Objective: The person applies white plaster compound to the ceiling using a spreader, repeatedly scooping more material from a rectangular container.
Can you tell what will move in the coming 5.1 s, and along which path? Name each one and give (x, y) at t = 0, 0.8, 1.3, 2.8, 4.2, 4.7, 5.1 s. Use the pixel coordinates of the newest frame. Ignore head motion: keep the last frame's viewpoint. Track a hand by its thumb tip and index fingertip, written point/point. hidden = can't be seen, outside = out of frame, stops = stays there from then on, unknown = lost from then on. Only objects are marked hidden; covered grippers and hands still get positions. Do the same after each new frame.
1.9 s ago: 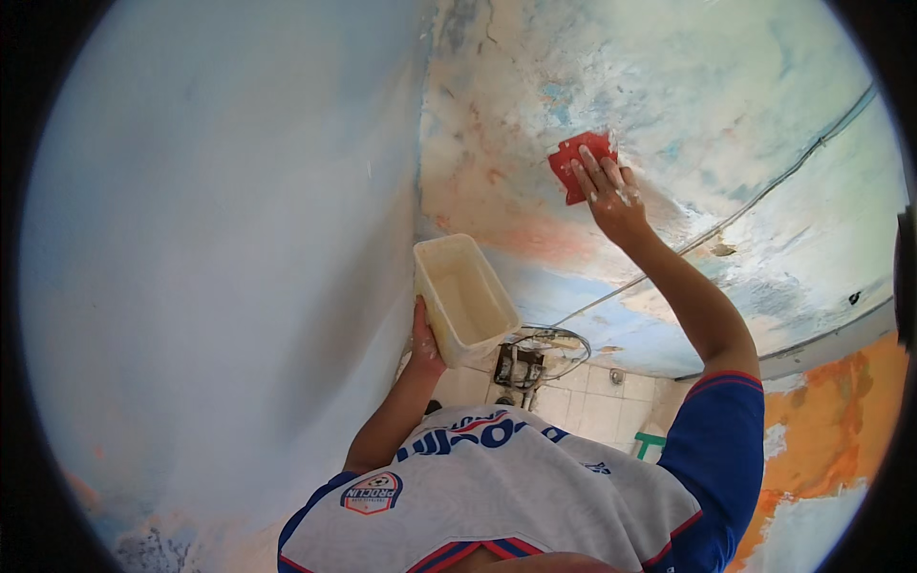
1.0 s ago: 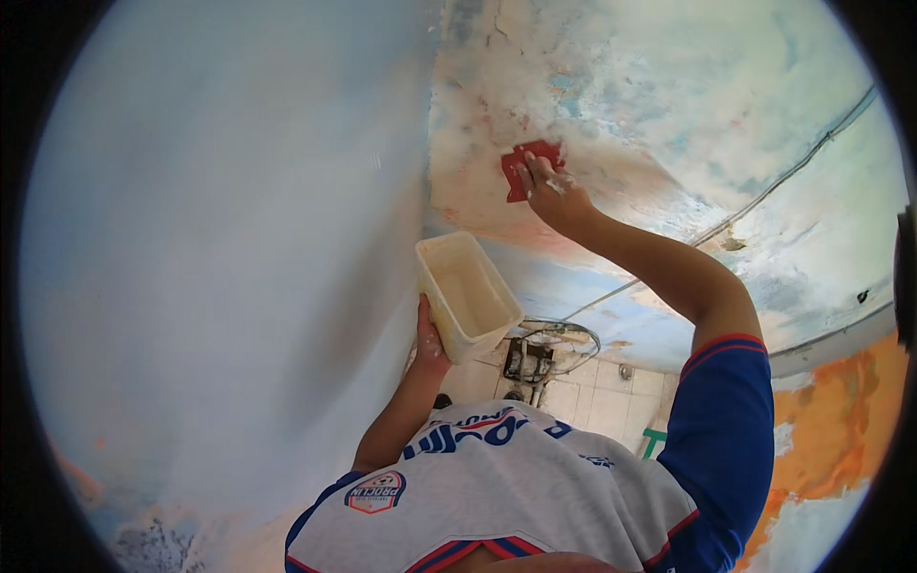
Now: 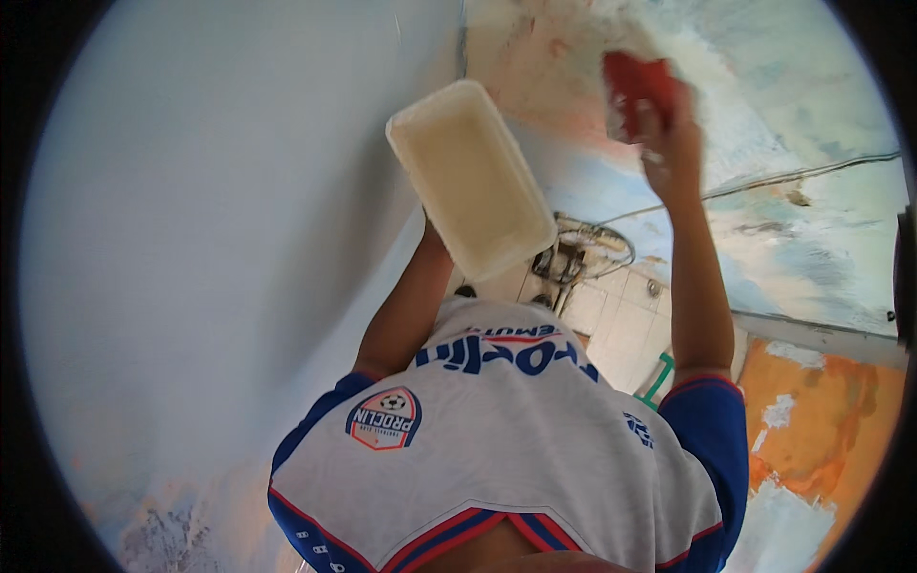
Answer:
red plastic spreader: (639, 95) (605, 220) (643, 262) (653, 285) (680, 426) (716, 451) (700, 432)
cream rectangular plastic container: (470, 179) (635, 236) (659, 265) (646, 286) (702, 439) (730, 455) (711, 433)
left hand: (426, 152)/(480, 123) (583, 202)/(617, 188) (621, 226)/(638, 218) (592, 254)/(619, 239) (689, 403)/(693, 411) (718, 427)/(702, 422) (711, 427)/(698, 427)
right hand: (644, 108)/(652, 76) (628, 269)/(638, 221) (673, 294)/(681, 261) (676, 320)/(682, 287) (704, 455)/(708, 446) (725, 465)/(728, 458) (709, 442)/(710, 437)

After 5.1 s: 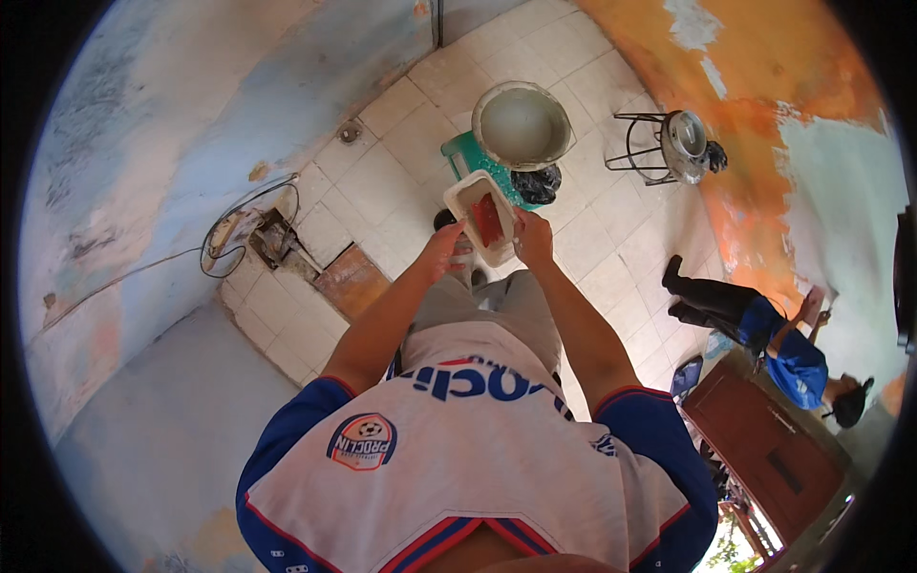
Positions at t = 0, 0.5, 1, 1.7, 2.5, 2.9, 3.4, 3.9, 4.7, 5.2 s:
red plastic spreader: (487, 219) (505, 185) (514, 183) stops
cream rectangular plastic container: (483, 216) (498, 199) (497, 211) (496, 211) (505, 192) stops
left hand: (463, 216)/(469, 223) (496, 207)/(489, 216) (492, 214)/(483, 215) (492, 214)/(483, 209) (520, 141)/(513, 131) (498, 143)/(491, 143) (506, 147)/(501, 152) (511, 128)/(514, 140) (501, 160)/(498, 157) (516, 151)/(511, 159)
right hand: (517, 218)/(515, 205) (527, 191)/(523, 184) (550, 139)/(557, 130) (555, 153)/(557, 142) (523, 144)/(530, 129) (507, 144)/(517, 145) (508, 147)/(513, 148) (519, 125)/(524, 128) (512, 152)/(515, 153) (518, 150)/(520, 149)

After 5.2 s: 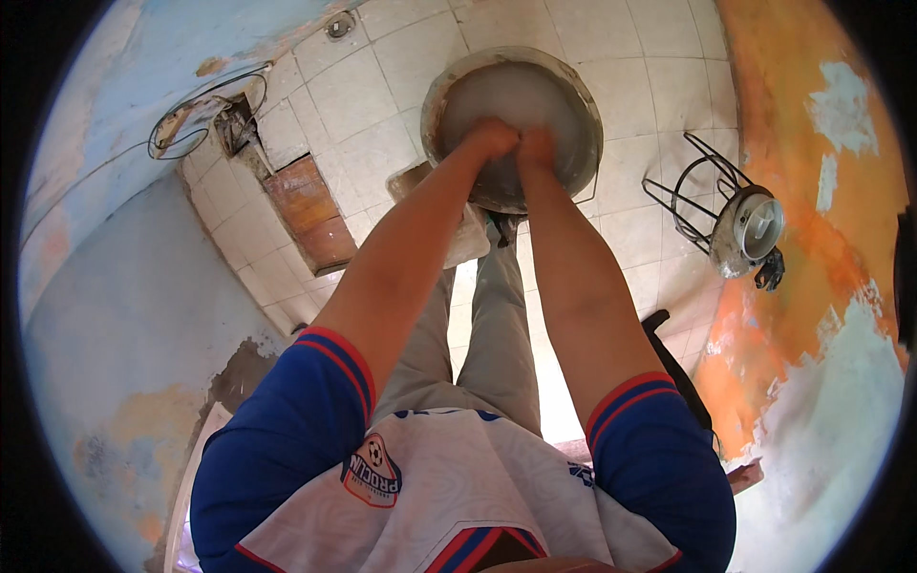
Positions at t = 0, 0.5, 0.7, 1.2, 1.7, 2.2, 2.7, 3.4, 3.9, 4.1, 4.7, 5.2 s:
black plastic bag of powder: (504, 225) (504, 225) (504, 225) (504, 225) (504, 225) (504, 225) (504, 225) (504, 225) (504, 216) (505, 221) (515, 215) (521, 242)
left hand: (512, 136)/(503, 142) (513, 130)/(503, 139) (513, 138)/(505, 138) (505, 133)/(502, 134) (518, 132)/(495, 108) (493, 135)/(489, 133) (481, 140)/(474, 137) (464, 214)/(459, 201) (452, 236)/(450, 226) (467, 250)/(461, 235) (531, 268)/(520, 250) (427, 252)/(416, 243)
right hand: (518, 134)/(524, 131) (510, 137)/(518, 131) (510, 134)/(518, 131) (513, 141)/(522, 128) (536, 136)/(546, 117) (538, 149)/(546, 125) (539, 155)/(551, 129) (536, 212)/(538, 203) (523, 201)/(527, 196) (533, 209)/(535, 206) (548, 202)/(559, 194) (561, 224)/(556, 229)

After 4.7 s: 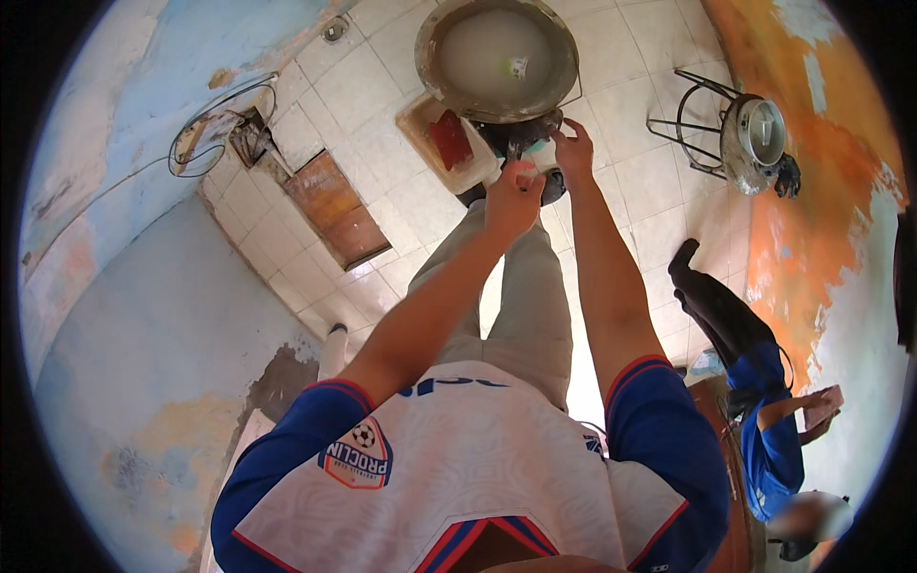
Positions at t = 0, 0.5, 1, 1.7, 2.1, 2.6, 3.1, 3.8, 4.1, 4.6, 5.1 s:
red plastic spreader: (449, 139) (449, 139) (449, 139) (449, 139) (449, 139) (449, 139) (449, 139) (449, 139) (449, 139) (449, 139) (476, 141)
cream rectangular plastic container: (446, 142) (446, 142) (446, 142) (463, 148) (476, 146) (454, 149) stops
black plastic bag of powder: (519, 138) (522, 138) (528, 145) (551, 165) (567, 166) (588, 201) (539, 213) (555, 275) (535, 353) (312, 330) (301, 223)
left hand: (542, 178)/(529, 166) (441, 187)/(431, 187) (459, 173)/(459, 179) (479, 167)/(482, 174) (503, 162)/(503, 162) (490, 173)/(496, 177) (453, 188)/(458, 188) (451, 204)/(462, 184) (437, 290)/(355, 194) (297, 309)/(215, 257) (297, 268)/(234, 243)
right hand: (550, 131)/(560, 125) (563, 136)/(559, 141) (566, 148)/(565, 158) (593, 173)/(595, 189) (617, 177)/(622, 197) (631, 216)/(635, 233) (566, 269)/(571, 284) (658, 238)/(658, 253) (638, 237)/(643, 263) (514, 179)/(506, 175) (482, 148)/(478, 128)

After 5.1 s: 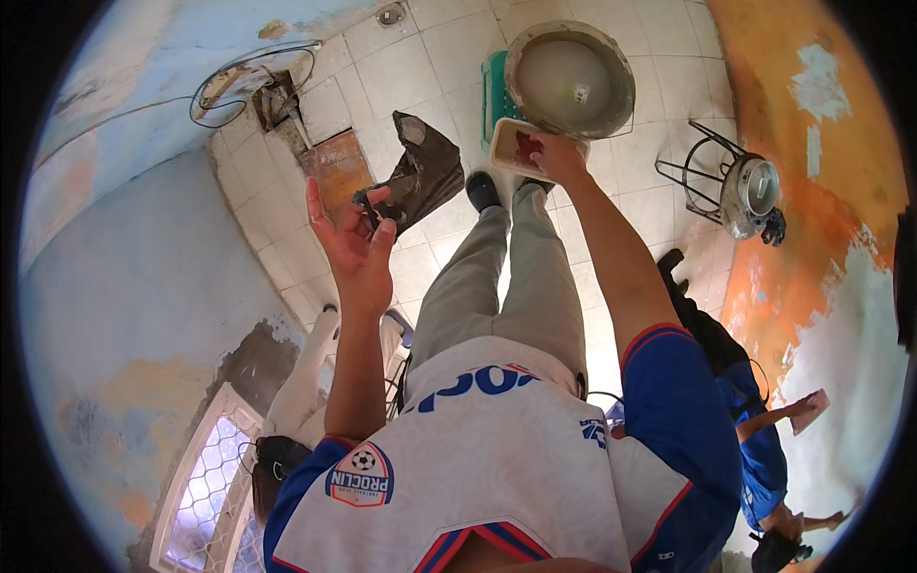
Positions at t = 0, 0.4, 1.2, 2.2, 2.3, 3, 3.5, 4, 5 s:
red plastic spreader: (529, 149) (528, 146) (556, 146) (466, 185) (464, 184) hidden hidden hidden (465, 169)
black plastic bag of powder: (421, 172) (423, 162) (438, 186) (445, 185) (448, 185) (446, 190) (446, 185) (447, 177) (445, 186)
left hand: (388, 218)/(316, 178) (394, 210)/(325, 172) (420, 234)/(357, 210) (444, 279)/(366, 173) (447, 280)/(370, 172) (413, 308)/(354, 170) (404, 317)/(366, 151) (402, 287)/(404, 115) (362, 148)/(411, 102)
right hand: (532, 156)/(531, 139) (533, 161)/(537, 146) (576, 163)/(578, 154) (514, 187)/(496, 170) (511, 191)/(490, 171) (475, 200)/(457, 179) (489, 176)/(479, 152) (482, 177)/(472, 154) (479, 166)/(474, 156)

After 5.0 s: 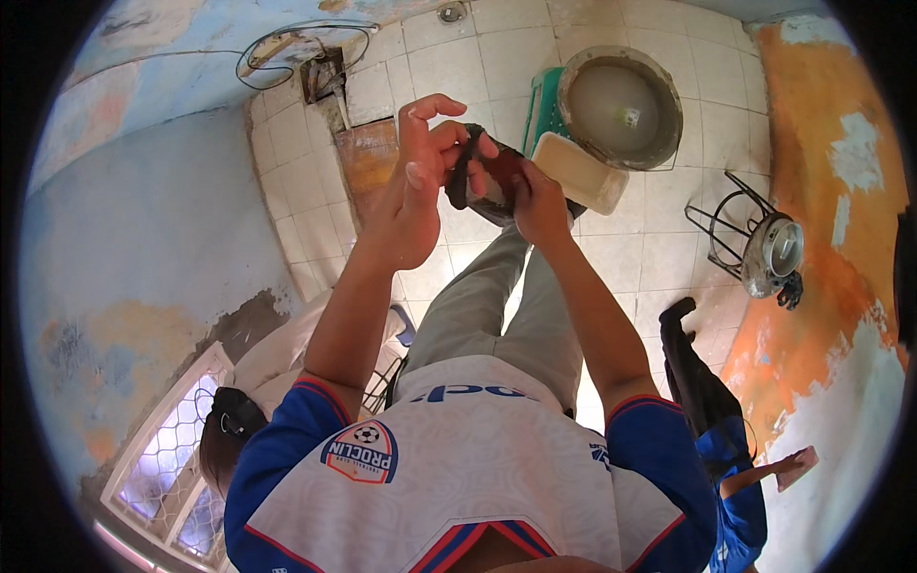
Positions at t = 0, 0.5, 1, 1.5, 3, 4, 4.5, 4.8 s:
red plastic spreader: (504, 175) (540, 175) (551, 180) (568, 165) (587, 168) (603, 183) (560, 162) (487, 170)
black plastic bag of powder: (487, 182) (519, 182) (530, 167) (522, 159) (471, 161) (478, 165) (490, 177) (477, 175)
left hand: (412, 121)/(465, 92) (456, 155)/(475, 119) (472, 127)/(487, 93) (467, 123)/(483, 91) (393, 174)/(392, 133) (413, 179)/(425, 136) (402, 210)/(436, 136) (359, 230)/(407, 131)
right hand: (518, 175)/(515, 164) (556, 178)/(559, 162) (570, 181)/(569, 163) (589, 171)/(586, 154) (600, 189)/(593, 173) (620, 191)/(619, 178) (590, 176)/(582, 160) (520, 182)/(512, 169)

